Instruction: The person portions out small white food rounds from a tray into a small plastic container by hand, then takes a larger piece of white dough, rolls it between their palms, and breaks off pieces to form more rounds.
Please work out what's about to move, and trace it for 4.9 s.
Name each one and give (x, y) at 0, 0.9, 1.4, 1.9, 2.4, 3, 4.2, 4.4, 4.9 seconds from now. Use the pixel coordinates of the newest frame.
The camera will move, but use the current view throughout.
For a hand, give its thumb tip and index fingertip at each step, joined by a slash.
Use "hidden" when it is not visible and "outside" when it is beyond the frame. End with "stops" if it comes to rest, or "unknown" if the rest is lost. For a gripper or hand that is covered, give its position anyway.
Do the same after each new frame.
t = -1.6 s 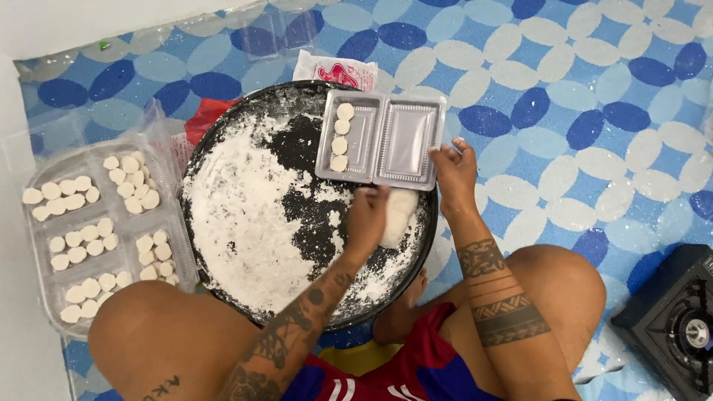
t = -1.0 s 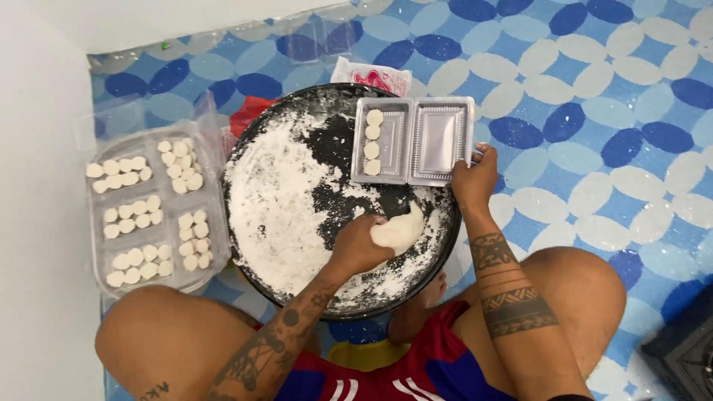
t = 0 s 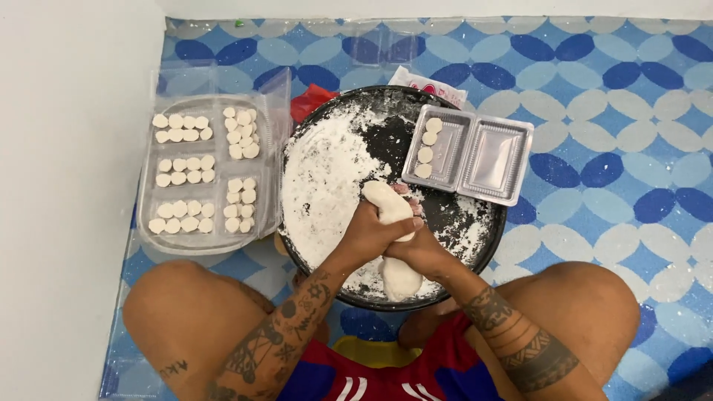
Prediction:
large white dough lump: (396, 239) (387, 224) (425, 233) (393, 230) (395, 231) (405, 215) (426, 253) (432, 260) (418, 205)
medium white dough strip: hidden hidden hidden hidden hidden hidden hidden (274, 201) (318, 181)
left hand: (425, 223)/(414, 207) (379, 161)/(381, 176) (421, 162)/(427, 166) (402, 165)/(393, 178) (424, 173)/(393, 180) (396, 134)/(389, 150) (257, 126)/(279, 153) (236, 125)/(263, 151) (271, 153)/(330, 142)
right hand: (376, 248)/(381, 230) (379, 247)/(388, 227) (415, 208)/(405, 218) (385, 243)/(391, 228) (386, 239)/(397, 231) (401, 232)/(413, 230) (410, 253)/(406, 255) (424, 238)/(411, 241) (400, 219)/(408, 181)

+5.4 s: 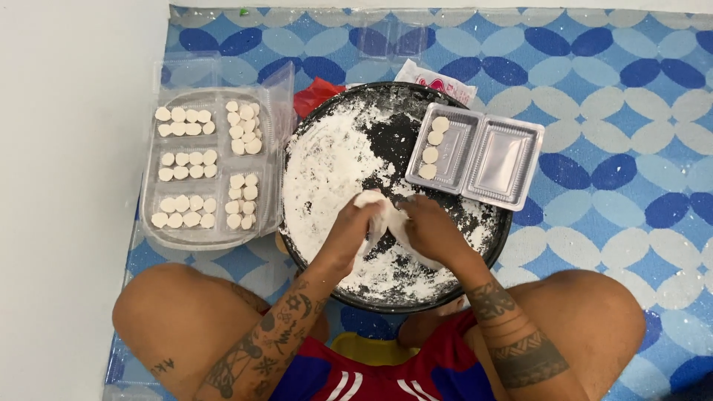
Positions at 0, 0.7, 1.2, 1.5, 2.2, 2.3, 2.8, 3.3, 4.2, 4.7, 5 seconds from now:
small clear clamshell container: (475, 156) (475, 156) (475, 156) (475, 156) (475, 156) (475, 156) (475, 156) (475, 156) (429, 164) (425, 161) (428, 157)
large white dough lump: (410, 239) (408, 250) (398, 250) (393, 255) (379, 248) (385, 249) (392, 228) (390, 229) (407, 238) (415, 239) (415, 239)
medium white dough strip: (373, 212) (391, 213) (384, 199) (410, 226) hidden hidden hidden hidden (407, 224) (423, 219) (423, 219)
small white dough round: hidden hidden hidden (310, 153) (367, 193) (373, 209) (369, 233) (366, 252) (357, 167) (348, 174) (353, 173)
left hand: (378, 209)/(383, 203) (365, 213)/(371, 192) (370, 190)/(377, 185) (314, 159)/(322, 154) (376, 210)/(375, 186) (376, 222)/(380, 207) (366, 264)/(367, 248) (365, 258)/(366, 249) (371, 165)/(363, 165) (360, 169)/(357, 167) (371, 169)/(366, 165)
right hand: (405, 224)/(397, 206) (402, 217)/(392, 202) (384, 204)/(385, 215) (407, 223)/(403, 239) (379, 265)/(391, 231) (392, 248)/(402, 218) (393, 243)/(407, 215) (389, 243)/(404, 219) (401, 226)/(401, 217) (450, 194)/(478, 195) (457, 197)/(461, 199)

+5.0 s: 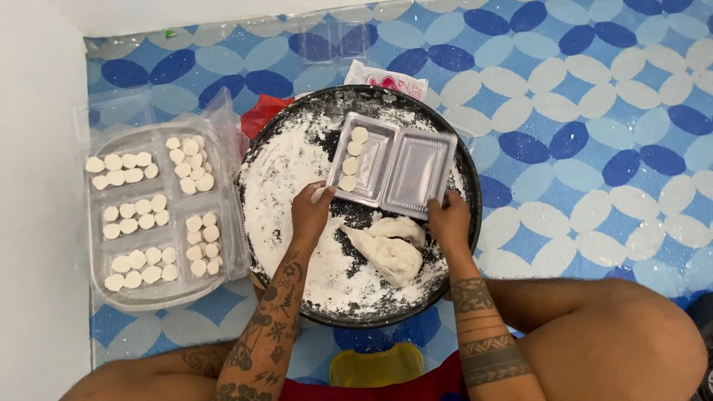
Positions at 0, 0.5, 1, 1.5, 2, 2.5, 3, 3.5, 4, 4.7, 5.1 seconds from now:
small clear clamshell container: (391, 166) (439, 167) (427, 173) (427, 173) (427, 173) (427, 173) (427, 173) (427, 173) (378, 173) (376, 161) (389, 149)
large white dough lump: (389, 255) (389, 255) (389, 255) (367, 262) (402, 231) (426, 225) (435, 212) (432, 200) stops
medium white dough strip: (398, 228) (399, 227) (395, 235) (356, 219) (327, 218) (333, 218) (335, 220) (339, 245) stops
small white dough round: (317, 195) (371, 220) (372, 228) (322, 225) (298, 215) (304, 216) (307, 218) (323, 236) (304, 218) (324, 195) (343, 187)
left hand: (335, 188)/(330, 184) (393, 238)/(376, 220) (387, 244)/(382, 231) (350, 228)/(334, 225) (323, 211)/(309, 217) (332, 214)/(318, 218) (332, 218)/(320, 221) (347, 247)/(338, 243) (330, 244)/(308, 223) (337, 196)/(329, 196) (337, 190)/(337, 192)
right hand: (427, 202)/(432, 202) (486, 189)/(506, 176) (417, 239)/(422, 240) (362, 291)/(375, 239) (388, 249)/(407, 222) (405, 242)/(446, 229) (417, 229)/(477, 222) (341, 238)/(338, 223) (376, 210)/(394, 189) (388, 191)/(416, 182) (404, 183)/(427, 170)

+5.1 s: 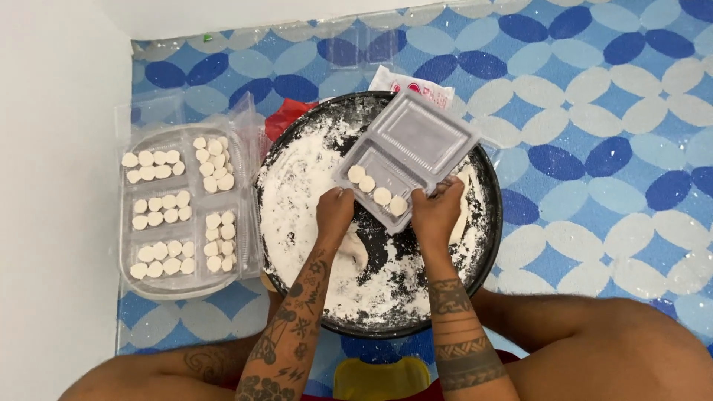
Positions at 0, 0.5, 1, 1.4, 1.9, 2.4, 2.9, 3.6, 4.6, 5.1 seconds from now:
small clear clamshell container: (405, 159) (451, 133) stops
small white dough round: (357, 195) (383, 187) (364, 213) (343, 224) (319, 227) (277, 232) (270, 226) (303, 216) hidden hidden
left hand: (350, 198)/(352, 199) (404, 193)/(394, 179) (362, 213)/(366, 202) (347, 234)/(340, 214) (307, 227)/(313, 223) (275, 230)/(281, 222) (266, 223)/(273, 214) (306, 221)/(299, 215) (318, 205)/(317, 188) (333, 229)/(356, 175)
right hand: (418, 196)/(443, 183) (451, 189)/(487, 183) (368, 210)/(370, 204) (352, 217)/(349, 218) (330, 223)/(326, 225) (294, 264)/(296, 267) (288, 258)/(287, 252) (314, 209)/(312, 220) (343, 215)/(350, 180) (404, 217)/(406, 185)

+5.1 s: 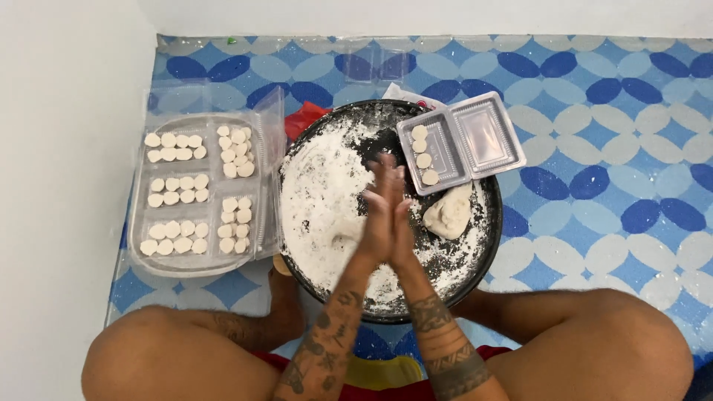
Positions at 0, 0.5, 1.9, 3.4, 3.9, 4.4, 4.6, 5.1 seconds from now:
small white dough round: hidden hidden hidden hidden (360, 194) (371, 182) stops
left hand: (376, 195)/(394, 154) (395, 218)/(403, 176) (350, 221)/(355, 185) (400, 209)/(405, 182) (358, 201)/(362, 178) (369, 191)/(365, 171) (375, 189)/(375, 178) (362, 178)/(374, 176)
right hand: (419, 208)/(422, 181) (430, 183)/(420, 153) (398, 183)/(376, 149) (442, 177)/(439, 160) (373, 174)/(360, 179) (370, 183)/(368, 182) (376, 182)/(372, 185) (383, 187)/(383, 181)

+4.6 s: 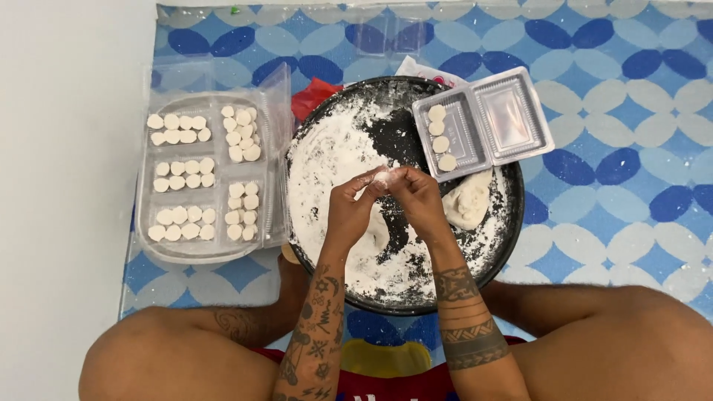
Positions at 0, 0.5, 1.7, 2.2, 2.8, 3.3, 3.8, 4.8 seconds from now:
small white dough round: (382, 178) (386, 176) (377, 178) (368, 181) (362, 179) (344, 179) (330, 187) (347, 202)
left hand: (386, 181)/(387, 169) (372, 170)/(386, 166) (367, 172)/(371, 173) (365, 175)/(367, 183) (360, 167)/(359, 169) (323, 165)/(342, 172) (314, 179)/(331, 183) (342, 197)/(345, 198)
right hand: (388, 173)/(384, 177) (394, 179)/(395, 172) (380, 174)/(374, 166) (371, 184)/(373, 158) (362, 190)/(371, 156) (343, 190)/(348, 169) (330, 194)/(324, 168) (349, 204)/(342, 193)

